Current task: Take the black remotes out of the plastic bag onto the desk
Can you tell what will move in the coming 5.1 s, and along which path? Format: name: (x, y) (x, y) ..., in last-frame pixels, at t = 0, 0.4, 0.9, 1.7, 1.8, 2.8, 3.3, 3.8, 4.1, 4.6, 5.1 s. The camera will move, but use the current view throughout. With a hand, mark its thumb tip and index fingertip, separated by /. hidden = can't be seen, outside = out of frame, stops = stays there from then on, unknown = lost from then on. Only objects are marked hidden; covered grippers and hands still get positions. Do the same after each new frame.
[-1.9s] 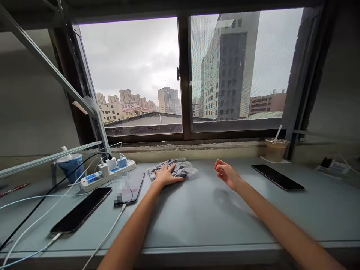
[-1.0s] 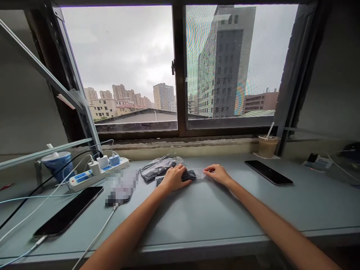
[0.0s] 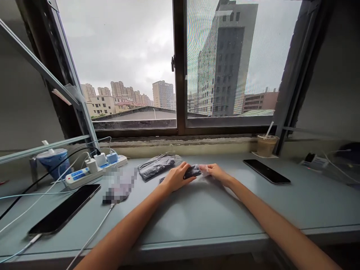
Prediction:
black remote control: (183, 174) (184, 175) (191, 170) (222, 159) (222, 160) hidden hidden (221, 159) (224, 160) stops
black remote control: (157, 170) (157, 170) (157, 170) (157, 170) (157, 170) (157, 170) (157, 170) (157, 170) (155, 172) (169, 169) (177, 165)
clear plastic sleeve: (186, 173) (186, 175) (178, 173) (189, 177) (190, 178) (189, 181) stops
clear plastic sleeve: (161, 169) (161, 169) (161, 169) (161, 169) (161, 169) (161, 169) (161, 169) (161, 169) (160, 169) (175, 168) (183, 164)
left hand: (195, 178)/(192, 170) (195, 180)/(193, 172) (187, 177)/(186, 169) (188, 176)/(187, 176) (189, 177)/(189, 175) (182, 170)/(181, 170) (179, 170)/(179, 171) (175, 170)/(171, 165) (171, 172)/(163, 166) (176, 172)/(171, 164) (182, 170)/(180, 161)
right hand: (200, 167)/(199, 174) (199, 171)/(200, 176) (205, 163)/(203, 165) (238, 158)/(238, 157) (236, 159)/(237, 157) unknown

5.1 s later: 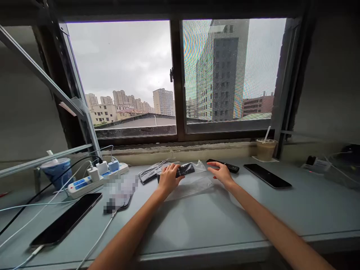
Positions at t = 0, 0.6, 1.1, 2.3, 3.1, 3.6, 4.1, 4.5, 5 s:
black remote control: (177, 172) (179, 171) (180, 171) (181, 172) (185, 172) (193, 168) (217, 164) (213, 166) (207, 170)
clear plastic sleeve: (183, 170) (184, 170) (185, 169) (186, 172) (189, 171) (186, 169) (182, 170) (192, 178) (196, 185)
left hand: (183, 176)/(180, 168) (187, 176)/(185, 165) (188, 175)/(186, 164) (190, 178)/(191, 167) (189, 179)/(193, 165) (181, 175)/(189, 163) (175, 168)/(180, 159) (182, 180)/(191, 167) (189, 187)/(197, 185)
right hand: (209, 169)/(207, 165) (204, 166)/(199, 170) (208, 164)/(204, 168) (204, 171)/(204, 175) (201, 168)/(200, 169) (205, 166)/(204, 166) (233, 158)/(231, 158) (226, 163)/(225, 158) (210, 173)/(214, 169)

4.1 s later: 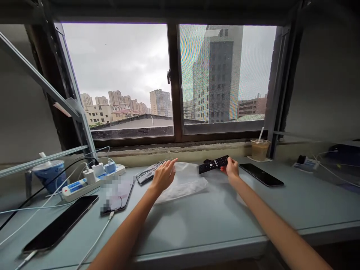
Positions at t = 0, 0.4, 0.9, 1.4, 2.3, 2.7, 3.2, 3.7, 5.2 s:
black remote control: (214, 164) (210, 167) (204, 170) (209, 170) (213, 167) stops
clear plastic sleeve: (180, 171) (190, 178) (194, 185) (192, 185) (183, 186) stops
left hand: (173, 168)/(178, 160) (179, 180)/(188, 168) (187, 187)/(195, 185) (190, 188)/(196, 179) (185, 191)/(192, 185) (177, 175)/(178, 170) (166, 171)/(165, 168) (175, 175)/(175, 177) (166, 176)/(163, 170)
right hand: (229, 158)/(227, 158) (223, 163)/(222, 159) (207, 173)/(211, 169) (212, 171)/(216, 170) (217, 170)/(219, 166) (219, 169)/(221, 166) (218, 168)/(216, 161) (217, 168)/(210, 158) (207, 170)/(209, 172)

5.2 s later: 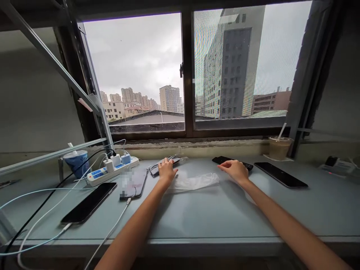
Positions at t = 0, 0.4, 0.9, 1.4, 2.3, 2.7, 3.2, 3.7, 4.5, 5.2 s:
black remote control: (165, 167) (165, 167) (166, 167) (165, 167) (170, 169) (171, 170) (172, 170) (176, 164) (182, 167) (186, 167)
clear plastic sleeve: (169, 165) (169, 165) (170, 165) (169, 164) (176, 167) (178, 168) (178, 168) (183, 162) (190, 164) (193, 165)
left hand: (177, 169)/(173, 164) (176, 164)/(176, 166) (175, 168)/(171, 167) (174, 171)/(171, 167) (178, 170)/(174, 168) (181, 172)/(174, 165) (177, 172)/(175, 163) (179, 168)/(181, 159) (185, 171)/(188, 162) (188, 172)/(192, 162)
right hand: (219, 165)/(221, 168) (221, 159)/(220, 168) (220, 167)/(218, 165) (218, 167)/(217, 166) (217, 169)/(216, 169) (217, 170)/(216, 170) (217, 168)/(215, 170) (215, 164)/(215, 167) (216, 161)/(217, 164) (210, 165)/(207, 167)

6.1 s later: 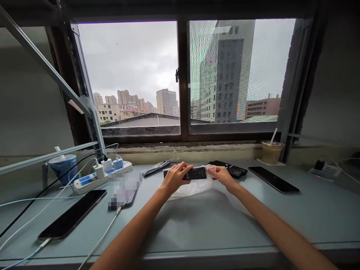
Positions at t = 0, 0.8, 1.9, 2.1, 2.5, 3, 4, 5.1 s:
black remote control: (186, 174) (187, 173) (217, 166) (216, 168) stops
clear plastic sleeve: (190, 173) (187, 172) (193, 177) (194, 183) (192, 179) (192, 180) (187, 187) (181, 184)
left hand: (188, 179)/(193, 168) (185, 178)/(189, 167) (183, 171)/(181, 179) (188, 170)/(181, 183) (186, 171)/(184, 177) (186, 169)/(179, 182) (190, 181)/(187, 182) (173, 168)/(173, 170)
right hand: (206, 169)/(205, 174) (204, 170)/(203, 173) (222, 164)/(218, 162) (217, 170)/(214, 165) (219, 178)/(216, 174) (208, 165)/(204, 166) (203, 183)/(201, 181) (207, 173)/(207, 176)

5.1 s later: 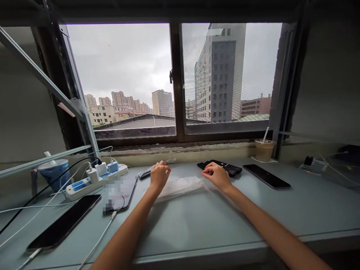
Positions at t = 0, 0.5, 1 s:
left hand: (169, 169)/(170, 172) (153, 172)/(151, 168) (155, 177)/(154, 174)

